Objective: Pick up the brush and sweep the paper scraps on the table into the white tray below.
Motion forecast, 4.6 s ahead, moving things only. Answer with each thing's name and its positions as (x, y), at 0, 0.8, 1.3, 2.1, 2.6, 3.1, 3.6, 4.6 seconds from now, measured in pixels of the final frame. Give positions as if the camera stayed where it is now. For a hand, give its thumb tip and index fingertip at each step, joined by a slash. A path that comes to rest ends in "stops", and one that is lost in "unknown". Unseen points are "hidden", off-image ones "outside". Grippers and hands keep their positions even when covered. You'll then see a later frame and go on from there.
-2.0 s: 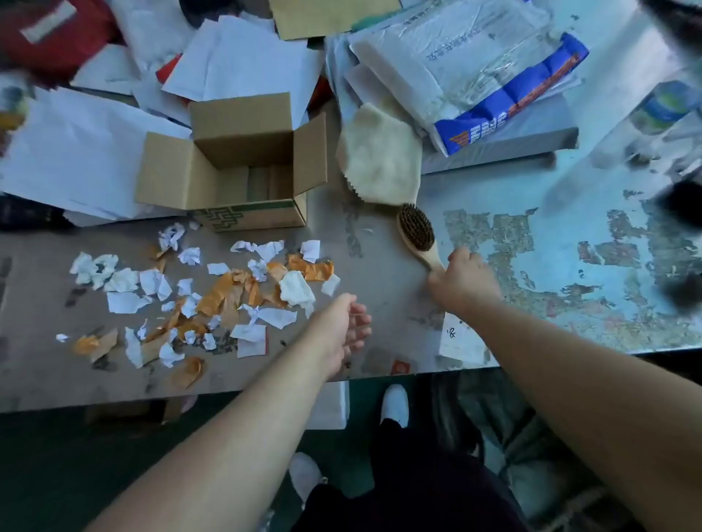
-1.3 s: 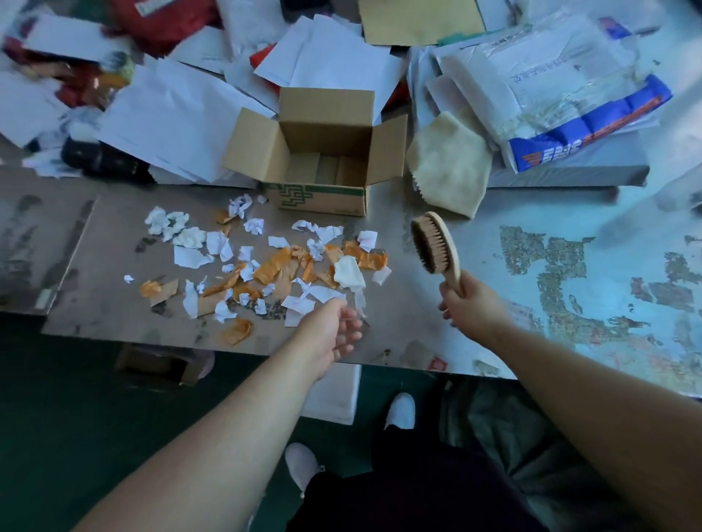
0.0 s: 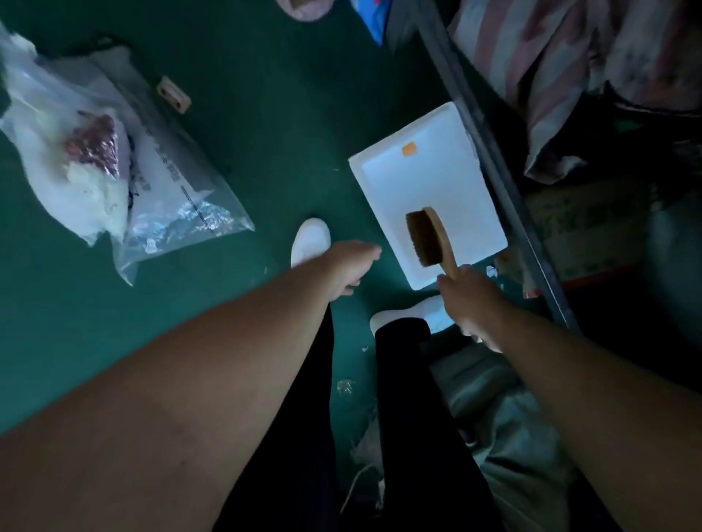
white foam tray: (428, 192) (416, 196) (360, 211) outside outside outside outside outside
left hand: (376, 251)/(367, 254) (386, 226)/(369, 224) (330, 245)/(317, 255) (627, 425)/(591, 423) outside outside outside/(699, 359) (688, 246)/(641, 238)
right hand: (444, 276)/(448, 288) (447, 255)/(449, 266) (444, 278)/(447, 291) unknown

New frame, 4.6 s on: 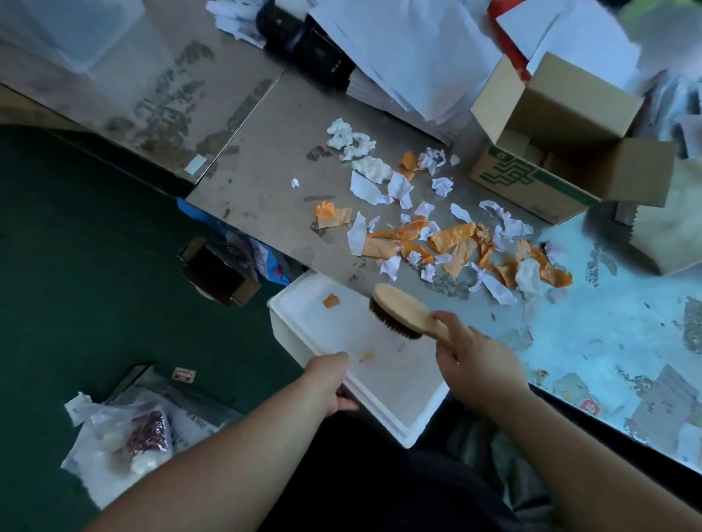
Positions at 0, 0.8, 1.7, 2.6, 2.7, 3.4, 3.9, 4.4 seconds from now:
wooden brush: (405, 314) (382, 286) (389, 301) (444, 286) (442, 279) (517, 311) (500, 374) (509, 287)
white foam tray: (362, 353) (353, 344) (347, 341) (365, 347) (367, 350) (416, 369) (436, 377) (448, 388)
rounded orange paper scrap: (367, 356) (366, 344) (363, 339) (383, 345) (384, 347) (427, 366) (439, 373) (451, 380)
left hand: (349, 365)/(351, 363) (336, 356)/(337, 356) (333, 350)/(334, 353) (363, 360)/(366, 361) (365, 364)/(368, 364) (419, 383)/(419, 384) (440, 385)/(439, 389) (446, 400)/(452, 402)
right hand: (441, 341)/(432, 316) (416, 311)/(409, 284) (427, 330)/(418, 301) (472, 323)/(468, 300) (473, 313)/(467, 291) (549, 351)/(543, 326) (542, 398)/(527, 373) (544, 312)/(528, 292)

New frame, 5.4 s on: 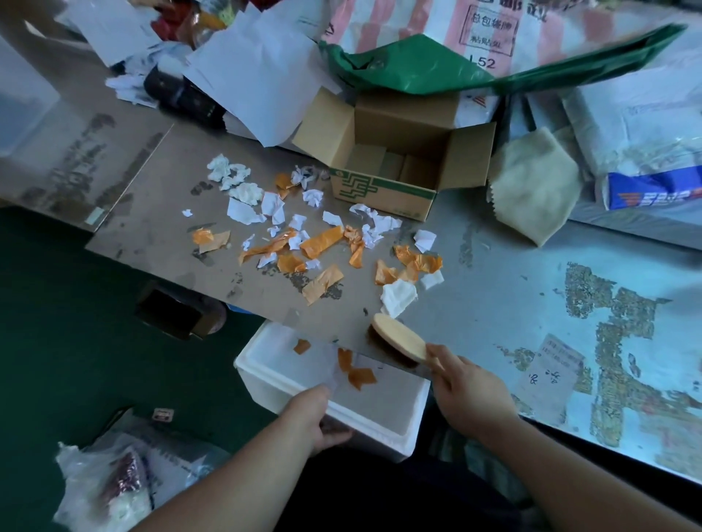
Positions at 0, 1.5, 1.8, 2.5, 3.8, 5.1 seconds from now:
wooden brush: (403, 341) (400, 342) (445, 296) (403, 336) (420, 273) (434, 265)
crumpled orange paper strip: (418, 260) (418, 260) (418, 260) (418, 260) (367, 344) hidden
small square white paper scrap: (424, 240) (424, 240) (424, 240) (424, 240) (424, 240) (406, 271)
right hand: (437, 371)/(427, 347) (435, 377)/(425, 350) (469, 332)/(468, 310) (442, 361)/(428, 339) (449, 296)/(442, 280) (463, 284)/(455, 271)

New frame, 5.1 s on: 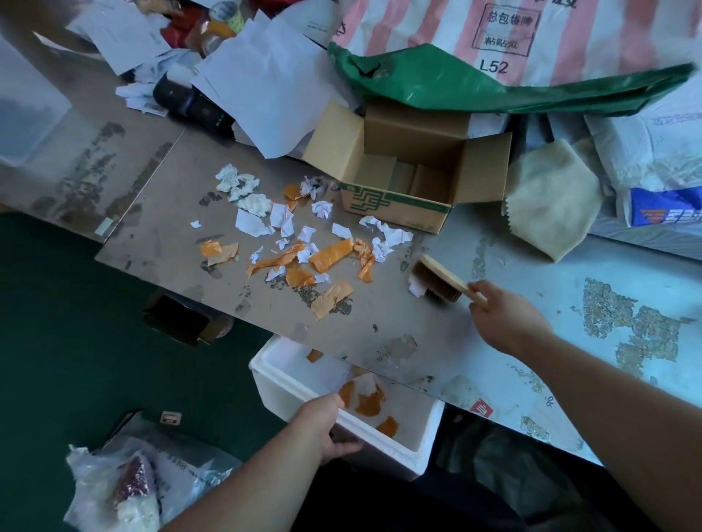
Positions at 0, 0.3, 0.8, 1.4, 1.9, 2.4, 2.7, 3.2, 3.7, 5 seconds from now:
wooden brush: (446, 281) (399, 348) (396, 355) (352, 295) (320, 306) (296, 312) (287, 351) (288, 259) (287, 322) (256, 283)
white foam tray: (348, 403) (344, 401) (336, 400) (304, 393) (279, 383) (261, 380) (250, 380) (254, 378) (247, 368) (248, 363)
tan paper strip: (331, 299) (331, 299) (331, 299) (324, 308) (292, 318) (279, 333) (279, 339) (280, 349) hidden hidden
small square white paper scrap: (417, 286) (372, 359) (352, 377) hidden hidden hidden hidden hidden hidden hidden
twisted orange paper strip: (278, 259) (278, 259) (278, 259) (278, 259) (278, 259) (278, 259) (278, 259) (278, 259) (268, 333) hidden
left hand: (350, 409)/(344, 415) (344, 409)/(342, 409) (328, 406)/(329, 406) (288, 394)/(292, 398) (261, 387)/(267, 386) (240, 383)/(247, 383) (238, 383)/(239, 385) (234, 382)/(240, 387) (239, 376)/(236, 380) (239, 368)/(245, 379)
right hand: (477, 302)/(468, 287) (437, 369)/(425, 349) (435, 386)/(423, 351) (379, 320)/(376, 298) (347, 336)/(343, 311) (326, 333)/(319, 308) (317, 369)/(312, 342) (315, 279)/(312, 261) (320, 333)/(311, 311) (286, 279)/(281, 270)

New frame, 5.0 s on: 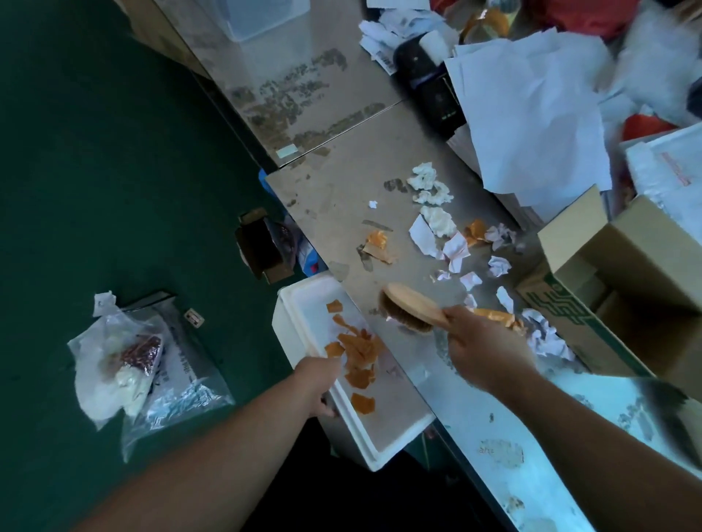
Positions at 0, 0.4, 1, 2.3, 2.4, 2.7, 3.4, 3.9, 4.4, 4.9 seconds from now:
wooden brush: (414, 308) (409, 274) (391, 291) (386, 198) (381, 224) (381, 301) (425, 268) (418, 316) (404, 327) (482, 338)
white foam tray: (351, 369) (350, 367) (347, 363) (342, 360) (343, 359) (341, 357) (342, 358) (341, 354) (336, 353) (344, 361)
flat white paper scrap: (424, 237) (424, 237) (424, 237) (424, 237) (424, 237) (424, 237) (416, 237) (375, 312) (354, 326) (346, 362)
orange and tan paper scrap: (377, 246) (377, 246) (372, 307) hidden hidden hidden hidden hidden hidden hidden
left hand: (343, 370)/(339, 379) (345, 366)/(341, 375) (338, 369)/(331, 373) (332, 357)/(327, 361) (332, 359)/(329, 362) (336, 353)/(331, 366) (338, 359)/(335, 367) (347, 358)/(341, 366) (344, 360)/(339, 366) (353, 370)/(341, 377)
right hand: (452, 328)/(445, 313) (443, 299)/(436, 280) (432, 298)/(417, 286) (427, 225)/(405, 198) (429, 243)/(404, 221) (435, 325)/(407, 301) (457, 316)/(449, 280) (460, 365)/(444, 329) (437, 373)/(428, 337) (496, 399)/(500, 360)

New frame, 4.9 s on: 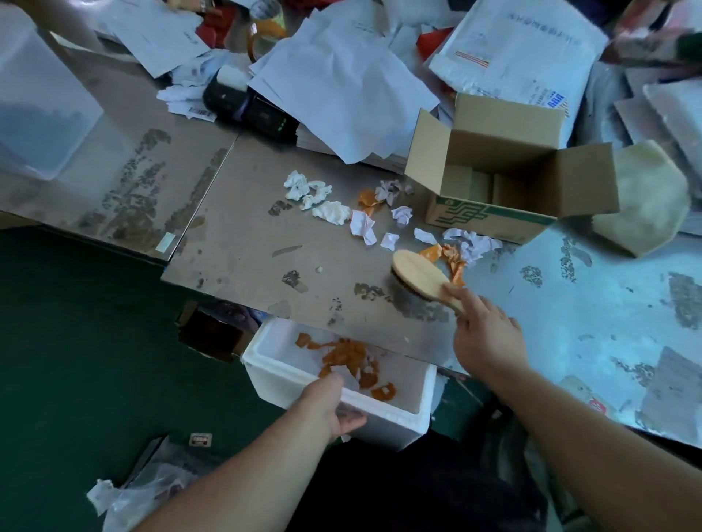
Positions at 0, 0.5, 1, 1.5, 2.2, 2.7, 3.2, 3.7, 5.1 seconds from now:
wooden brush: (424, 279) (407, 340) (420, 296) (437, 276) (421, 335) (434, 326) (447, 296) (409, 347) (478, 271)
white foam tray: (339, 378) (349, 381) (353, 384) (354, 383) (357, 382) (358, 383) (361, 383) (359, 383) (378, 385)
flat white paper scrap: (344, 376) (358, 378) (359, 378) (360, 377) (363, 376) (365, 377) (368, 377) (367, 377) (384, 377)
left hand: (350, 380)/(347, 393) (363, 383)/(356, 397) (367, 385)/(358, 396) (369, 385)/(360, 396) (369, 379)/(362, 393) (371, 382)/(362, 395) (374, 384)/(366, 396) (374, 380)/(365, 394) (391, 383)/(381, 394)
right hand: (466, 317)/(448, 285) (455, 370)/(432, 341) (467, 327)/(443, 300) (480, 311)/(460, 283) (469, 369)/(447, 341) (483, 362)/(460, 336) (494, 334)/(473, 305) (454, 368)/(435, 343) (525, 303)/(500, 278)

